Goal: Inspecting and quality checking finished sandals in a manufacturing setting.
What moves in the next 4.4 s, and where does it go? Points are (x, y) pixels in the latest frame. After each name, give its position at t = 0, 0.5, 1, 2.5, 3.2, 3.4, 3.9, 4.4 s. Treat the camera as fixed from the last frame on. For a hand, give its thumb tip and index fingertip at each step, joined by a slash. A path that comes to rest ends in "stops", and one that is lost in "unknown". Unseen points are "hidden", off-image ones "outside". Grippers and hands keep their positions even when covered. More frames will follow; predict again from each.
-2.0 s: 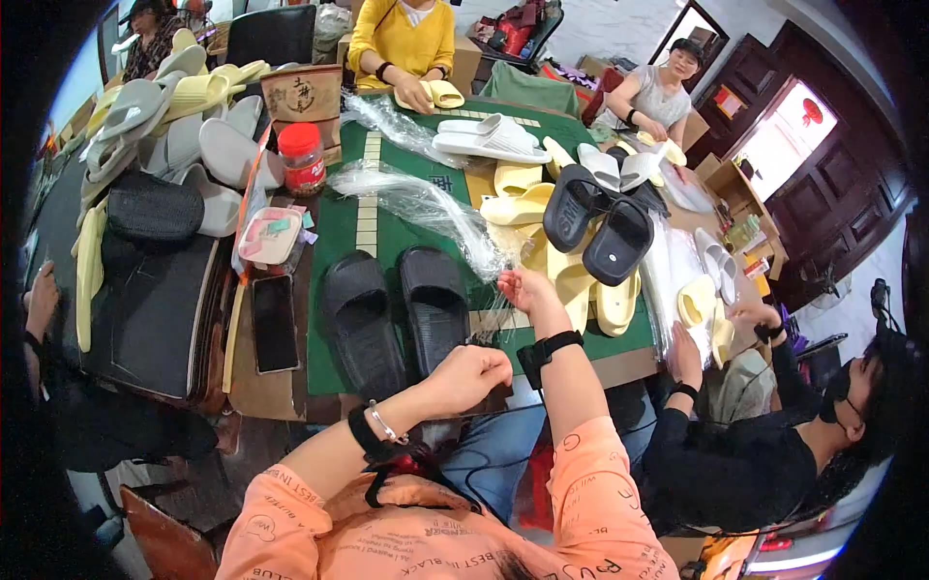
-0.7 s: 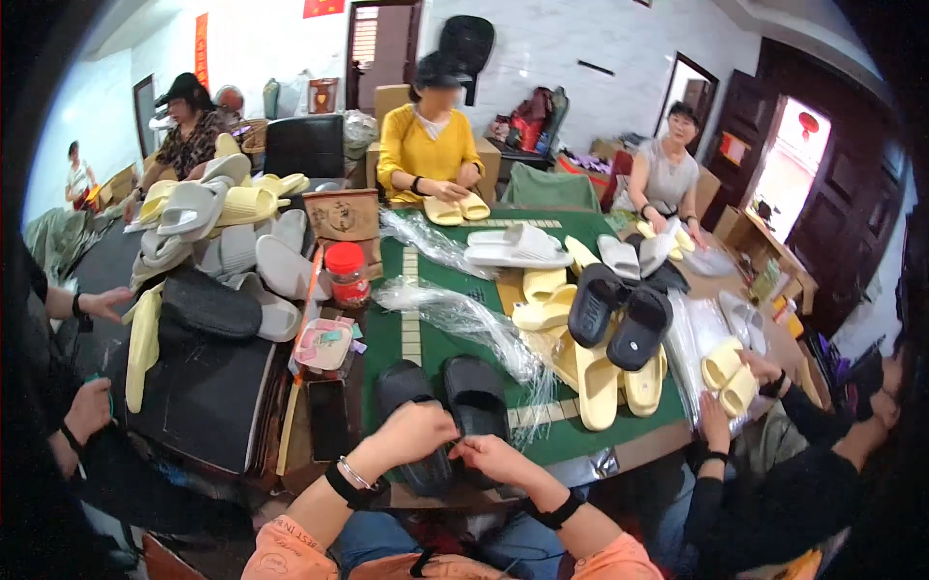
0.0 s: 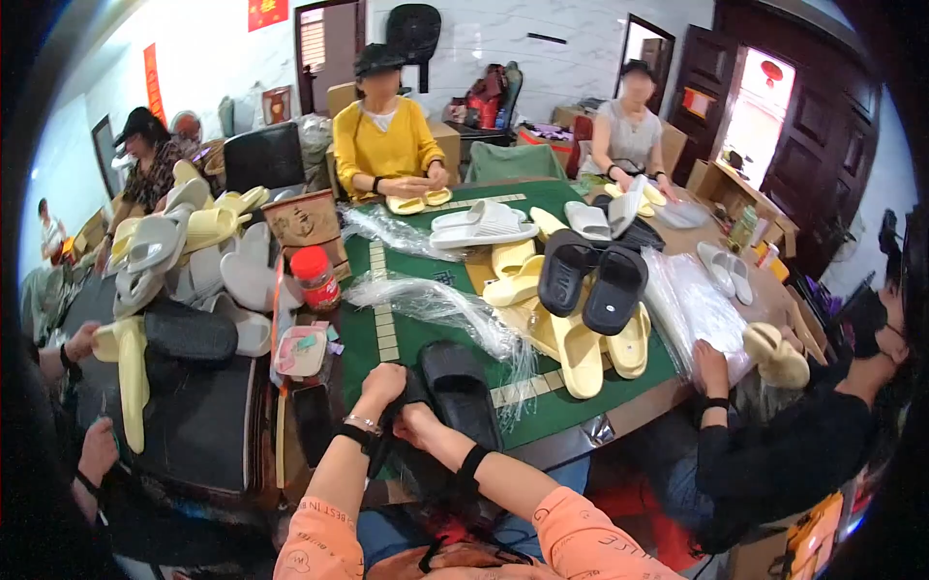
black slide sandal: (460, 399) (460, 399) (465, 405) (474, 429) stops
thin clear plastic tie: (404, 397) (401, 362) (447, 397) (441, 346) (413, 357) (414, 357) (420, 355) (428, 350)
left hand: (395, 369)/(392, 376) (390, 336)/(396, 338) (440, 356)/(442, 350) (434, 350)/(439, 349) (405, 346)/(412, 347) (404, 345)/(412, 348) (411, 348)/(414, 348) (425, 356)/(426, 359)
right hand: (388, 405)/(389, 412) (468, 426)/(466, 425) (466, 446)/(464, 443) (440, 362)/(442, 346) (412, 368)/(418, 363) (414, 368)/(423, 365) (419, 360)/(427, 363) (431, 351)/(434, 356)

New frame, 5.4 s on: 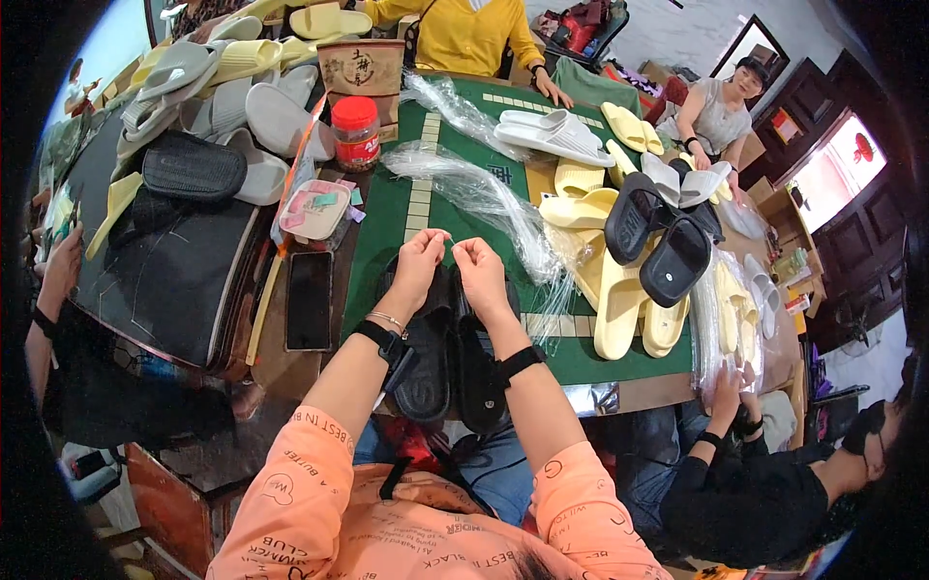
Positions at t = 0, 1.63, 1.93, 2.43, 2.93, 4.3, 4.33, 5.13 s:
black slide sandal: (418, 348) (418, 348) (418, 348) (418, 348) (425, 343) (647, 211) (642, 212) (658, 194)
black slide sandal: (483, 352) (483, 352) (483, 352) (483, 352) (492, 335) (701, 214) stops
gray ribbed slide sandal: (295, 84) (295, 84) (295, 84) (295, 84) (295, 84) (295, 84) (295, 84) (285, 105)
thin clear plastic tie: (450, 241) (456, 244) (457, 245) (457, 250) (471, 254) hidden hidden hidden
left hand: (441, 234)/(450, 237) (451, 242)/(452, 249) (451, 244)/(453, 250) (443, 244)/(447, 248) (442, 219)/(444, 199) (237, 194)/(237, 185) (233, 193)/(234, 185) (321, 137)/(301, 120)
right hand: (457, 248)/(457, 254) (455, 250)/(453, 257) (456, 250)/(454, 257) (466, 254)/(472, 255) (438, 338)/(448, 313) (655, 225)/(657, 211) (645, 233)/(646, 219) (579, 373)/(576, 359)

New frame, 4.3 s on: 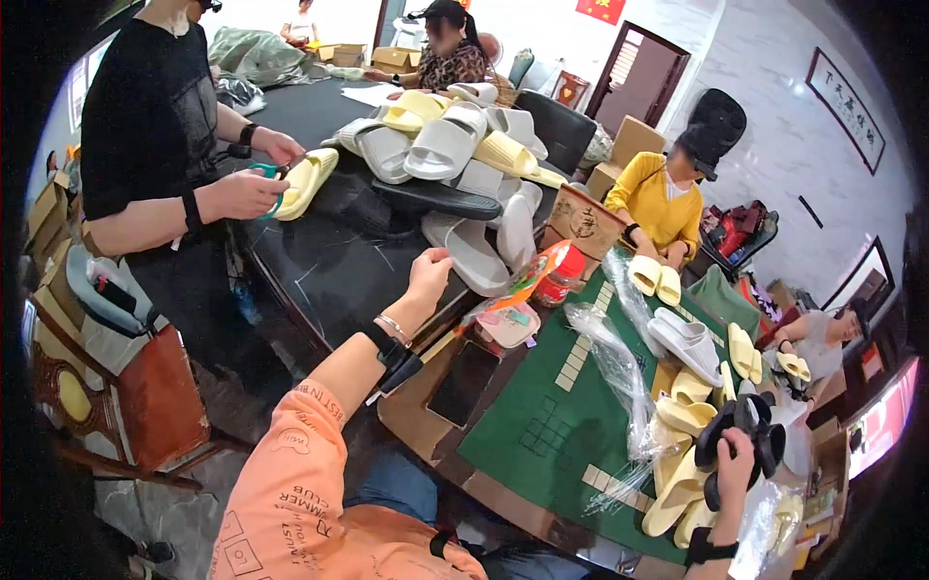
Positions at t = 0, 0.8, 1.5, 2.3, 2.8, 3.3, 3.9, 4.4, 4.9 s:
black slide sandal: (729, 431) (746, 420) stops
gray ribbed slide sandal: (469, 252) (469, 252) (520, 264) (621, 425) (528, 476) (517, 470) (528, 435) (533, 441) (533, 441)
gray ribbed slide sandal: (517, 225) (520, 219) (542, 171) (727, 358) (625, 441) (586, 433) (576, 469) stops
left hand: (451, 262)/(450, 254) (536, 265)/(523, 238) (509, 167)/(515, 155) (628, 270)/(673, 258) (613, 391)/(626, 401) (531, 473)/(556, 443) (525, 411)/(544, 399) (547, 442)/(568, 427) (576, 523)/(570, 522)
right hand: (723, 447)/(728, 437) (629, 530)/(631, 520) (613, 526)/(615, 517) (668, 446)/(667, 422) (556, 497)/(556, 485) (570, 483)/(602, 453) (581, 486)/(589, 479) (622, 505)/(623, 506) (583, 511)/(586, 520)

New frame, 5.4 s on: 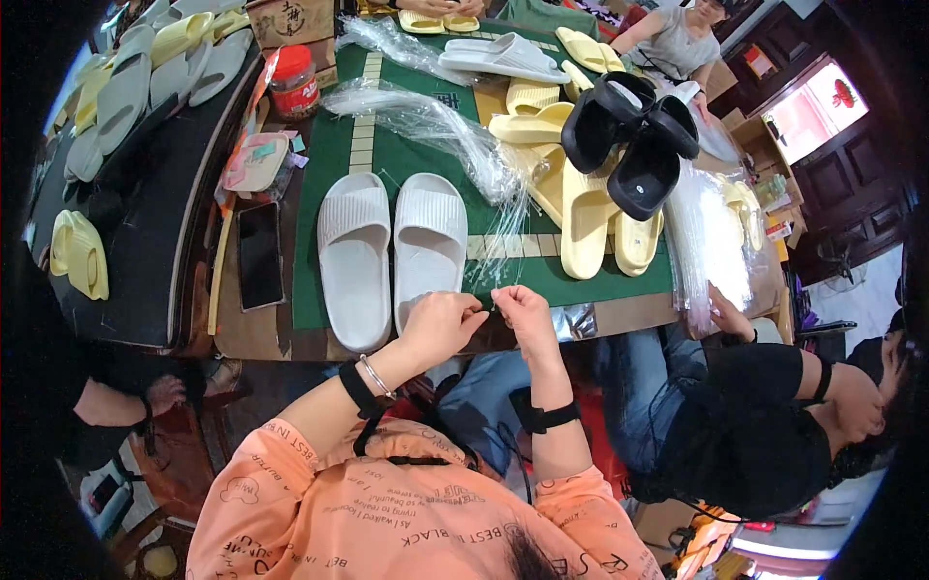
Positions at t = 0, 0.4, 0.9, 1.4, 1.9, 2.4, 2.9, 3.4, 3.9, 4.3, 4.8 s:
thin clear plastic tie: (489, 302) (486, 296) (488, 280) (508, 348) (479, 473) (400, 300) (391, 284) (374, 224) (390, 199) (432, 239) (422, 274)
left hand: (481, 315)/(474, 311) (484, 309)/(478, 311) (493, 312)/(487, 313) (509, 419)/(497, 417) (455, 470)/(432, 473) (379, 281)/(370, 286) (372, 272)/(364, 277) (367, 181)/(364, 184) (376, 188)/(382, 188) (402, 179)/(415, 176) (410, 198)/(416, 201)
right hand: (496, 291)/(496, 302) (493, 287)/(489, 300) (502, 242)/(492, 254) (516, 194)/(512, 200) (524, 192)/(519, 200) (424, 289)/(416, 306) (410, 301)/(401, 314) (365, 247)/(355, 252) (365, 259)/(360, 273) (468, 336)/(462, 325) (431, 338)/(425, 319)

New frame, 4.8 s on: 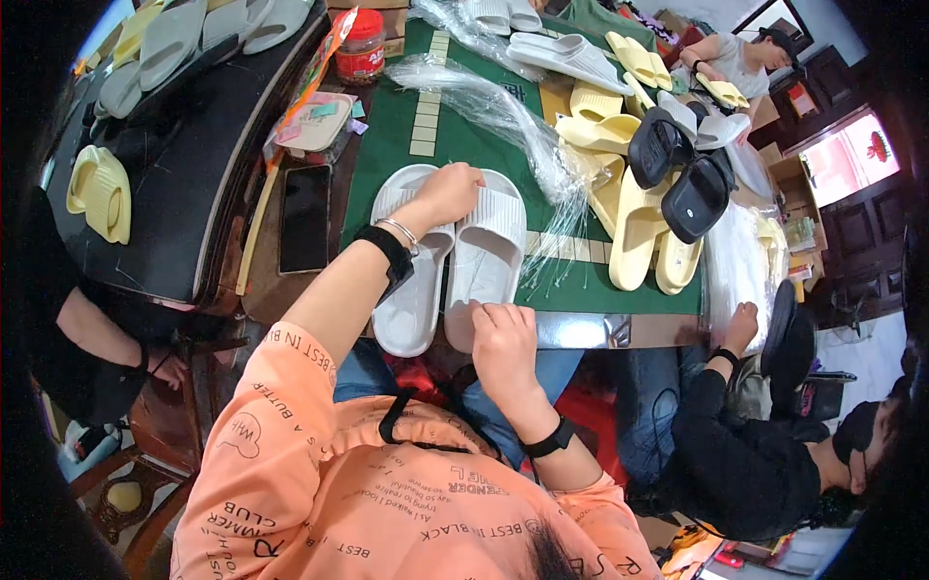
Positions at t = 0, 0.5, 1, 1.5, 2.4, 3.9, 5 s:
thin clear plastic tie: (476, 261) (484, 216) (475, 166) (453, 159) stops
left hand: (471, 183)/(475, 187) (482, 188)/(477, 192) (471, 163)/(472, 167) (436, 146)/(452, 150) (453, 162)/(456, 169) (449, 153)/(452, 155) (442, 152)/(455, 161)
right hand: (480, 326)/(476, 307) (479, 270)/(480, 243) (480, 175)/(487, 162) (459, 163)/(458, 166) stops

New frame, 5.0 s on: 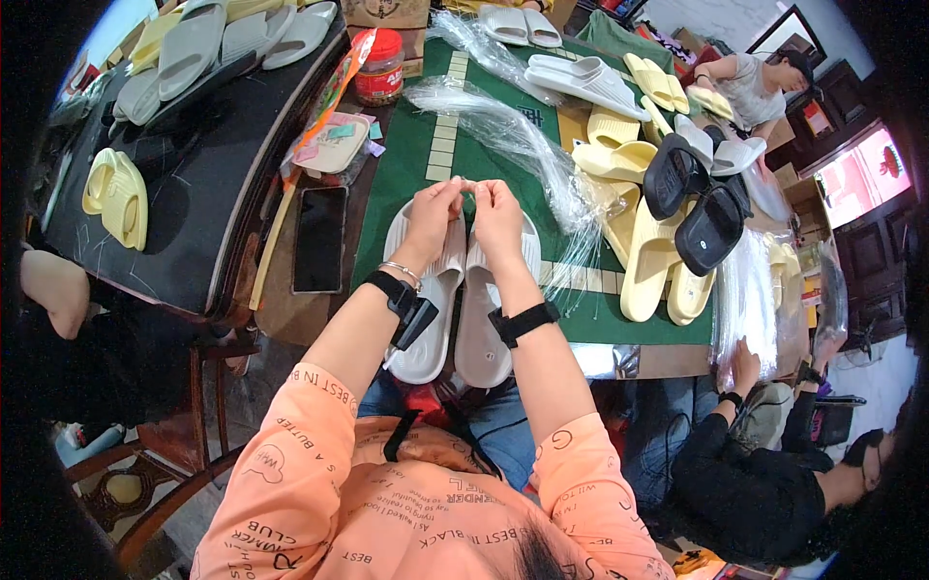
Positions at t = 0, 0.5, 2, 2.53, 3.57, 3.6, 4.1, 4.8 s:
gray ribbed slide sandal: (424, 293) (424, 293) (678, 127) (681, 166) (688, 155) (688, 155) (688, 155) hidden
gray ribbed slide sandal: (491, 299) (491, 299) (747, 165) (710, 215) (728, 216) (728, 216) (728, 216) hidden
yellow ribbed slide sandal: (123, 210) (123, 210) (121, 203) (139, 208) (497, 256) (500, 258) (473, 252) (431, 241)
yellow ribbed slide sandal: (100, 181) (100, 181) (93, 180) (110, 183) (624, 211) (627, 221) (602, 235) (506, 259)
left hand: (459, 180)/(471, 189) (446, 168)/(475, 176) (156, 167)/(106, 189) (148, 183)/(109, 197) (464, 285)/(434, 218) (454, 264)/(415, 212) (436, 283)/(441, 259) (415, 175)/(422, 163)
right hand: (477, 187)/(476, 193) (494, 283)/(497, 288) (680, 156)/(697, 139) (682, 178)/(705, 172) (597, 255)/(571, 221) (608, 257)/(581, 224) (583, 256)/(600, 236) (531, 241)/(536, 219)

